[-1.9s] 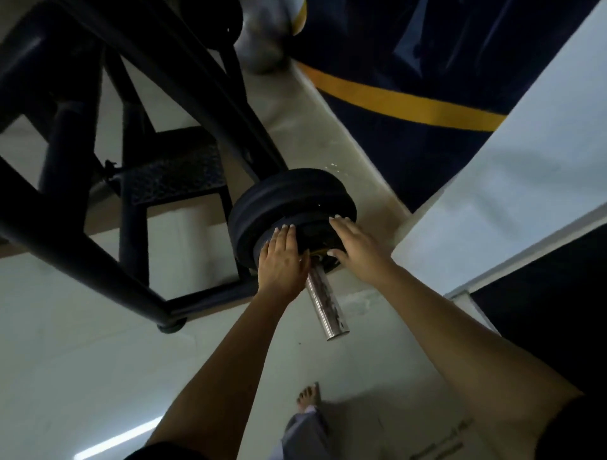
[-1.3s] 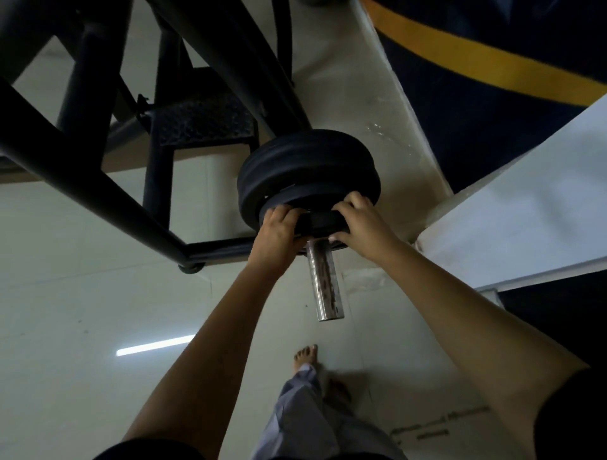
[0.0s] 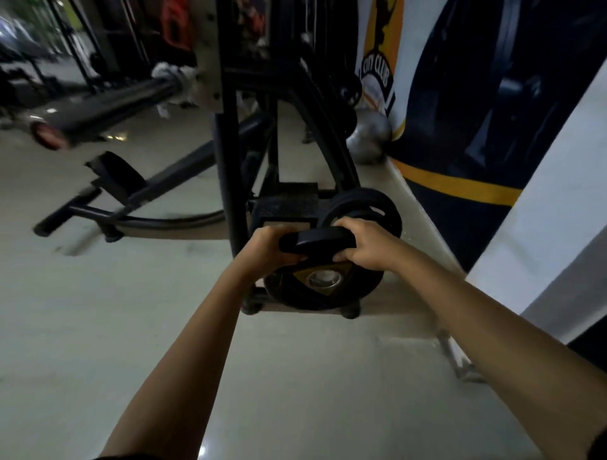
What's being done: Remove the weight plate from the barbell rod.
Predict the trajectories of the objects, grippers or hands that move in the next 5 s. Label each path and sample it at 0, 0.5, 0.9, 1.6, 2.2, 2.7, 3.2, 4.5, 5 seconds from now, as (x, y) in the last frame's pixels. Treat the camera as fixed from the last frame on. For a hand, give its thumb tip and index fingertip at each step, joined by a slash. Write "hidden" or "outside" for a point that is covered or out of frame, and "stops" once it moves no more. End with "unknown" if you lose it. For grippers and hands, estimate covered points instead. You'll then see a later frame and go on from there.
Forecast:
black weight plate with yellow triangle: (323, 273) (149, 228) (75, 161) (95, 142) (136, 126) (170, 101) (181, 92) (175, 90) (175, 90)
left hand: (302, 259)/(302, 236) (44, 195)/(55, 170) outside outside (63, 82)/(34, 19) (128, 69)/(110, 25) (143, 65)/(129, 28) (40, 300)/(36, 229) (290, 284)/(288, 238)
right hand: (331, 258)/(325, 229) (93, 200)/(89, 161) outside (9, 86)/(12, 46) (112, 90)/(103, 30) (161, 69)/(156, 25) (168, 62)/(165, 22) (81, 300)/(97, 245) (319, 291)/(325, 256)

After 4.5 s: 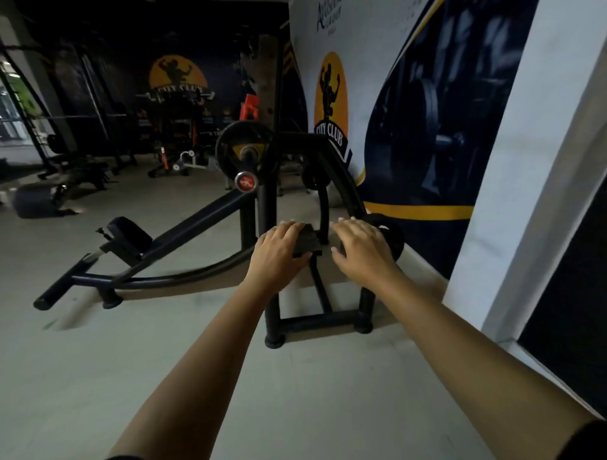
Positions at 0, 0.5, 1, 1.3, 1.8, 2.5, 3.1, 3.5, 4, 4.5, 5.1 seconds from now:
black weight plate with green triangle: (373, 252) (373, 252) (373, 252) (375, 249) (371, 259) (382, 272) (402, 296) (399, 291) (330, 259) (252, 204) (252, 179)
left hand: (311, 252)/(302, 218) (394, 250)/(384, 226) (386, 231)/(379, 218) (379, 230)/(371, 222) (374, 237)/(365, 231) (383, 246)/(380, 243) (397, 272)/(392, 266) (402, 272)/(393, 261) (332, 240)/(321, 220) (234, 172)/(232, 148) (232, 152)/(231, 132)
right hand: (334, 248)/(333, 222) (412, 251)/(407, 233) (397, 229)/(395, 217) (389, 227)/(388, 218) (385, 235)/(381, 227) (395, 249)/(393, 244) (412, 267)/(408, 262) (417, 267)/(410, 256) (353, 232)/(345, 214) (261, 175)/(259, 155) (255, 152)/(255, 134)

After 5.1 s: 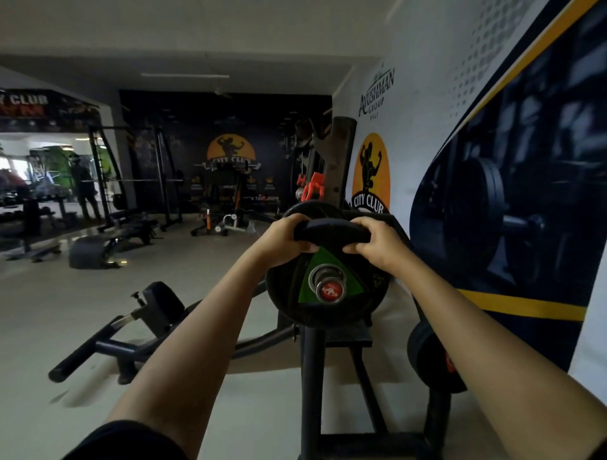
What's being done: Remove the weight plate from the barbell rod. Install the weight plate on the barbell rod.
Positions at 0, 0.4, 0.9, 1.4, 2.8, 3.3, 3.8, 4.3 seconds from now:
black weight plate with green triangle: (327, 277) (321, 262) (314, 251) (311, 241) (287, 241) (287, 241) hidden hidden
left hand: (314, 248)/(313, 221) (308, 238)/(299, 212) (298, 231)/(287, 208) (301, 221)/(295, 200) (149, 332)/(158, 289) (67, 376)/(76, 340) (36, 350)/(36, 333) outside
right hand: (344, 249)/(342, 225) (325, 236)/(326, 203) (311, 228)/(311, 200) (314, 221)/(320, 197) (172, 327)/(187, 292) (92, 372)/(111, 344) (60, 346)/(69, 329) (18, 314)/(25, 303)

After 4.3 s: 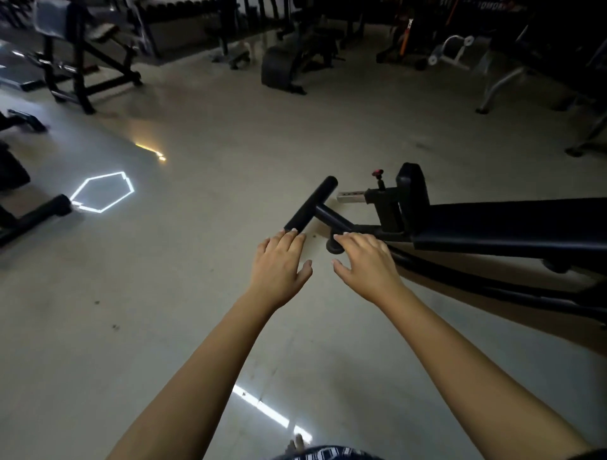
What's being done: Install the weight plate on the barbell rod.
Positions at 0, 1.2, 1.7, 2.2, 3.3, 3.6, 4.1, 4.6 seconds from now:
left hand: (310, 258)/(303, 230) (269, 88)/(272, 81) (320, 70)/(325, 64) (383, 53)/(390, 49) (543, 46)/(554, 42) (594, 43)/outside outside outside
right hand: (333, 259)/(335, 232) (278, 98)/(284, 91) (327, 78)/(334, 77) (389, 60)/(398, 58) (545, 52)/(557, 52) (594, 49)/(606, 50) outside outside

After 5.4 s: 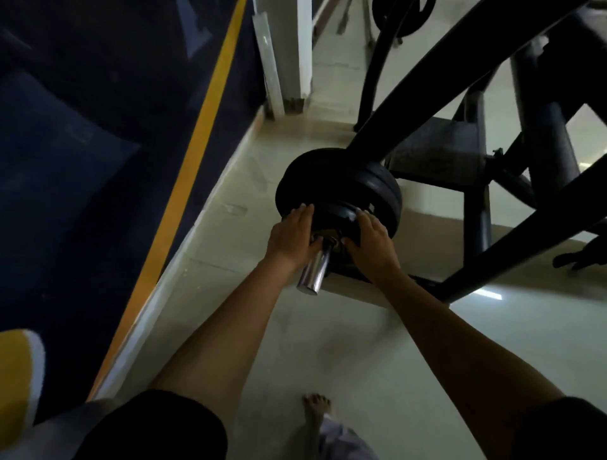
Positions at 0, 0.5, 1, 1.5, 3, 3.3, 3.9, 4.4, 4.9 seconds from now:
black weight plate with yellow triangle: (331, 237) (325, 238) (325, 243) (307, 295) hidden hidden hidden outside outside
left hand: (321, 235)/(308, 201) (314, 228)/(303, 200) (302, 229)/(311, 211) (285, 289)/(290, 269) unknown
right hand: (345, 237)/(358, 209) (340, 233)/(353, 213) (339, 244)/(348, 230) (319, 303)/(327, 280) unknown

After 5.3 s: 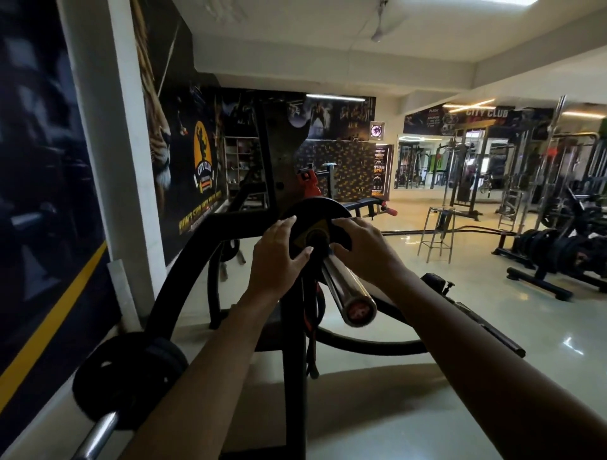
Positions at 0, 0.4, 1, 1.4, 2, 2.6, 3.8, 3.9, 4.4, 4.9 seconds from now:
black weight plate with green triangle: (123, 394) (123, 394) (123, 394) (123, 394) (121, 392) (103, 422) outside outside (367, 348) (365, 318)
left hand: (311, 247)/(292, 216) (215, 321)/(198, 275) outside/(1, 394) (79, 385)/(78, 361) (108, 384)/(104, 368) (83, 408)/(90, 395) outside/(188, 424) (232, 435)/(240, 397) (352, 281)/(347, 265) (356, 247)/(349, 239)
right hand: (333, 246)/(333, 220) (253, 326)/(254, 280) (55, 433)/(74, 387) (102, 385)/(116, 362) (128, 382)/(143, 365) (114, 410)/(123, 398) outside/(257, 434) (297, 459)/(310, 408) (402, 295)/(400, 268) (397, 262)/(395, 238)

